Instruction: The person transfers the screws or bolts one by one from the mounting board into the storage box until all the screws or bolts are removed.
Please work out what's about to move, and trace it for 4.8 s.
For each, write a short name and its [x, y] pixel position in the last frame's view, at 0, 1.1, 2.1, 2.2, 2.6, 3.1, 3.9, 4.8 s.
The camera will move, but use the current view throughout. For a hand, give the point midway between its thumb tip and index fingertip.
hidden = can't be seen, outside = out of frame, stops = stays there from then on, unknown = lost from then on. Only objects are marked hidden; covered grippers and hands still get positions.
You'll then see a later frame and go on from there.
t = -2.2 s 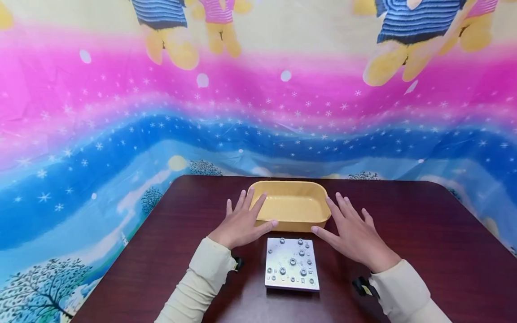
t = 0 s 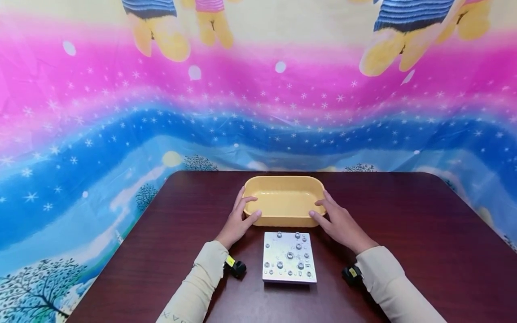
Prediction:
small silver screw: [305, 240] [305, 240] [305, 240] [304, 237] [304, 237] [304, 237] [305, 235] [304, 220]
right hand: [315, 210] [314, 217] [310, 234] [309, 238] [307, 239] [308, 241] [310, 235] [311, 215]

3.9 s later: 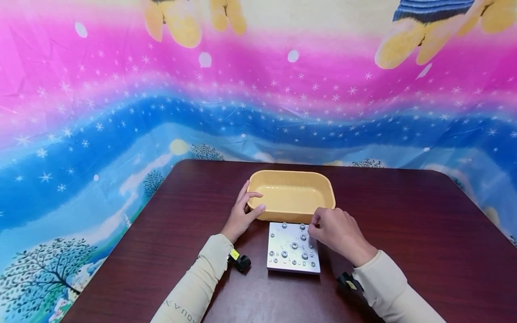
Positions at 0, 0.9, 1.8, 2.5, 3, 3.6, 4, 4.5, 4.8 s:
small silver screw: [311, 228] [311, 213] [300, 199] [298, 204] stops
right hand: [316, 228] [318, 208] [307, 194] [305, 200] [303, 198] [302, 190] [308, 187] [308, 222] [314, 240]

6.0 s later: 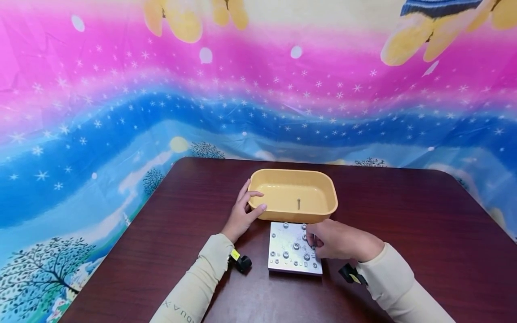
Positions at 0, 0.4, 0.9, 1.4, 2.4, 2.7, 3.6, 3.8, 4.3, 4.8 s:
small silver screw: [313, 246] [312, 245] [312, 245] [311, 244] [308, 231] [313, 216] [306, 199] [304, 199] [303, 203] [302, 204]
right hand: [318, 250] [317, 249] [315, 248] [314, 247] [313, 231] [318, 214] [310, 196] [309, 195] [306, 195] [304, 198]

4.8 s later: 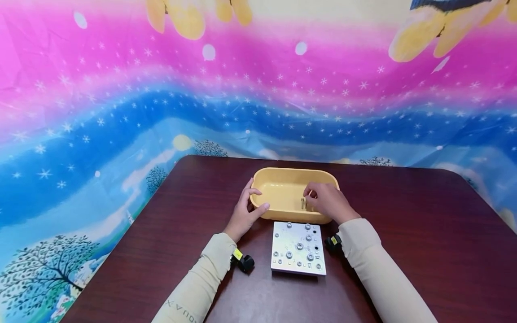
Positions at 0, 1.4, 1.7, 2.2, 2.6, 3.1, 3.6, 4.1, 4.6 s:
right hand: [308, 198] [309, 197] [308, 194] [308, 189] [310, 200] [316, 249] [324, 266] stops

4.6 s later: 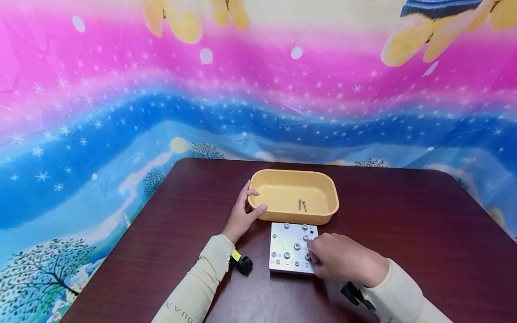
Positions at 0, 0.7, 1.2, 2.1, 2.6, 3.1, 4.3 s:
small silver screw: [315, 264] [315, 262] [315, 260] [314, 255] [312, 229] [312, 203] [308, 203]
right hand: [321, 267] [322, 261] [322, 254] [319, 245] [314, 225] [316, 202] [311, 194]

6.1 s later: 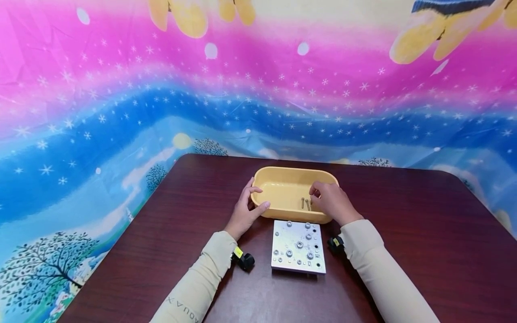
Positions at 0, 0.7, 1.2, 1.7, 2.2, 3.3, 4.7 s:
right hand: [315, 196] [316, 197] [315, 198] [315, 196] [312, 191] [304, 239] [302, 248]

